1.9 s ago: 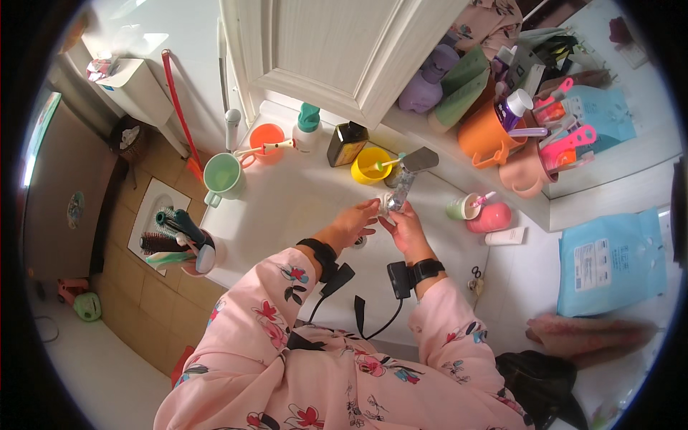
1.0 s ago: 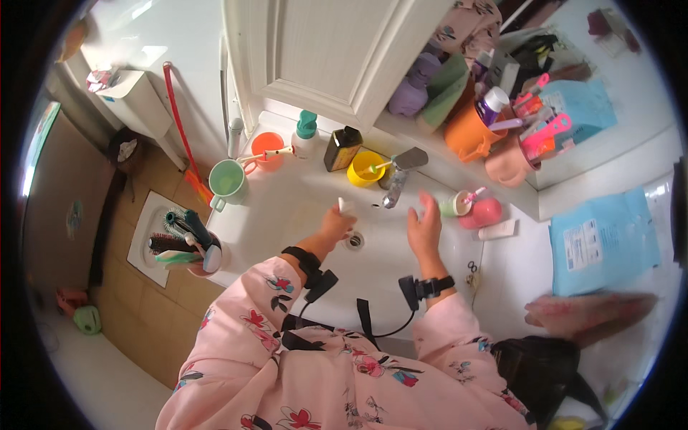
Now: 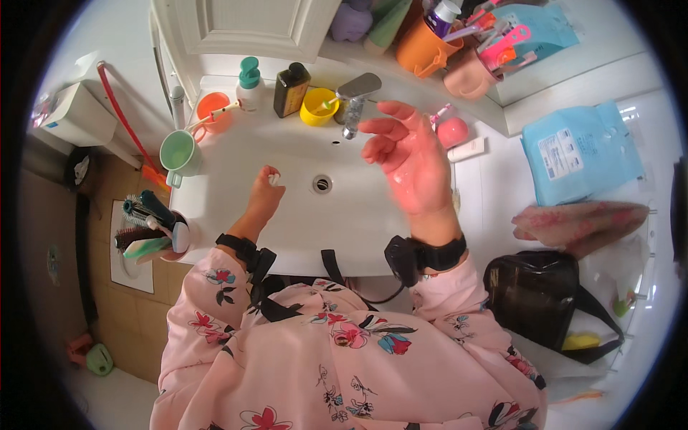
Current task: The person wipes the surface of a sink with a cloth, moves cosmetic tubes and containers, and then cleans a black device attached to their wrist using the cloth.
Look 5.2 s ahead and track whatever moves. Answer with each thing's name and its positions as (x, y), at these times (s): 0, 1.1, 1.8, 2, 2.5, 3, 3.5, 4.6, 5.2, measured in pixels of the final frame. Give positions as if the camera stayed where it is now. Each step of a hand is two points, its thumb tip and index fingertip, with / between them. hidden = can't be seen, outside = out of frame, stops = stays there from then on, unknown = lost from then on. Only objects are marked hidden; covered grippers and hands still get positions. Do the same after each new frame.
white cloth: (274, 178) hidden hidden hidden (379, 255) (355, 239) (349, 244) (388, 228) (395, 230)
left hand: (283, 189)/(280, 175) (272, 178)/(268, 198) (294, 181)/(288, 197) (289, 223)/(289, 218) (376, 266)/(387, 253) (360, 256)/(365, 246) (353, 258)/(357, 248) (372, 236)/(385, 225) (378, 237)/(393, 224)
right hand: (427, 120)/(386, 108) (347, 204)/(334, 173) (378, 175)/(376, 150) (394, 161)/(391, 142) (369, 171)/(368, 145) (363, 175)/(362, 140) (351, 179)/(352, 142) (383, 112)/(393, 93) (398, 104)/(411, 86)

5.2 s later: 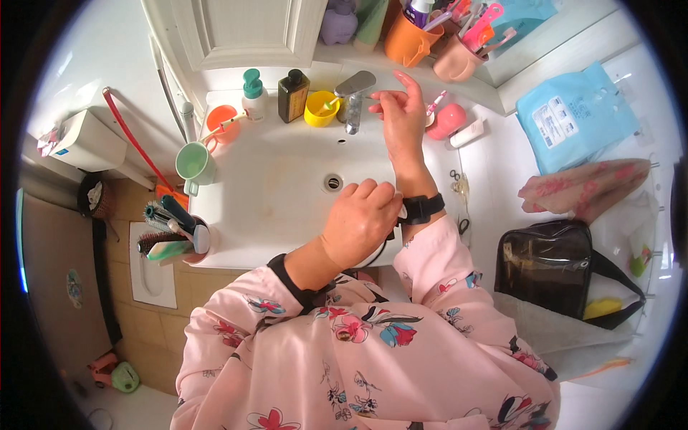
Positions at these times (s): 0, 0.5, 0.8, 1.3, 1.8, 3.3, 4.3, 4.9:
white cloth: (401, 210) (398, 205) (402, 251) (406, 235) (468, 306) (445, 259) (387, 251) (379, 233)
left hand: (386, 218)/(398, 204) (389, 215)/(401, 199) (389, 246)/(408, 237) (399, 253)/(416, 239) (453, 293)/(473, 286) (443, 267)/(444, 244) (415, 255)/(410, 239) (391, 224)/(397, 222)
right hand: (389, 93)/(399, 75) (433, 94)/(432, 92) (429, 93)/(428, 89) (512, 90)/(501, 72) (619, 128)/(623, 105) (528, 71)/(511, 32) (490, 55)/(469, 22) (467, 55)/(446, 30)

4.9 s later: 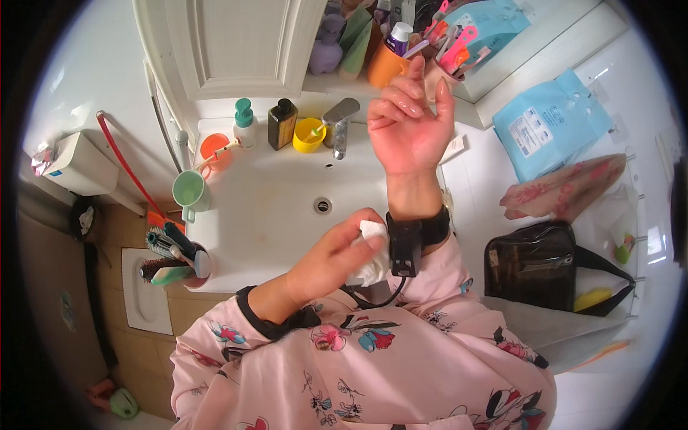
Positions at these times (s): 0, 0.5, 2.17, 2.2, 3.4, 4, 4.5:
white cloth: (372, 249) (367, 244) (313, 136) (313, 136) (257, 271) (281, 325) (303, 262)
left hand: (382, 241)/(387, 239) (362, 244)/(367, 225) (250, 139)/(270, 136) (237, 139)/(257, 134) (173, 169)/(190, 155) (171, 177)/(188, 162) unknown
right hand: (443, 84)/(423, 63) (414, 83)/(402, 71) (341, 139)/(336, 127) (338, 143)/(332, 130) (274, 276)/(250, 268) (288, 319)/(282, 316) (320, 265)/(308, 245)

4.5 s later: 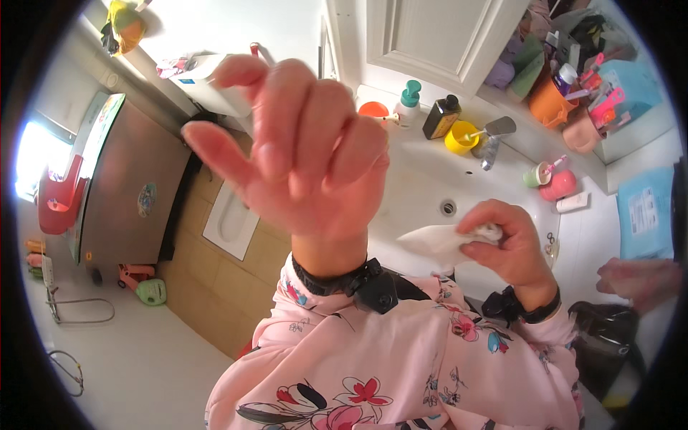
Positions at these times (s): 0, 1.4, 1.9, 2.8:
white cloth: (449, 241) (363, 284) (365, 326) (399, 249)
left hand: (209, 134)/(221, 79) (129, 238)/(99, 165) (133, 263)/(86, 230) (264, 91)/(299, 66)
right hand: (462, 250)/(461, 228) (391, 310)/(366, 305) (376, 335)/(347, 327) (431, 262)/(391, 240)

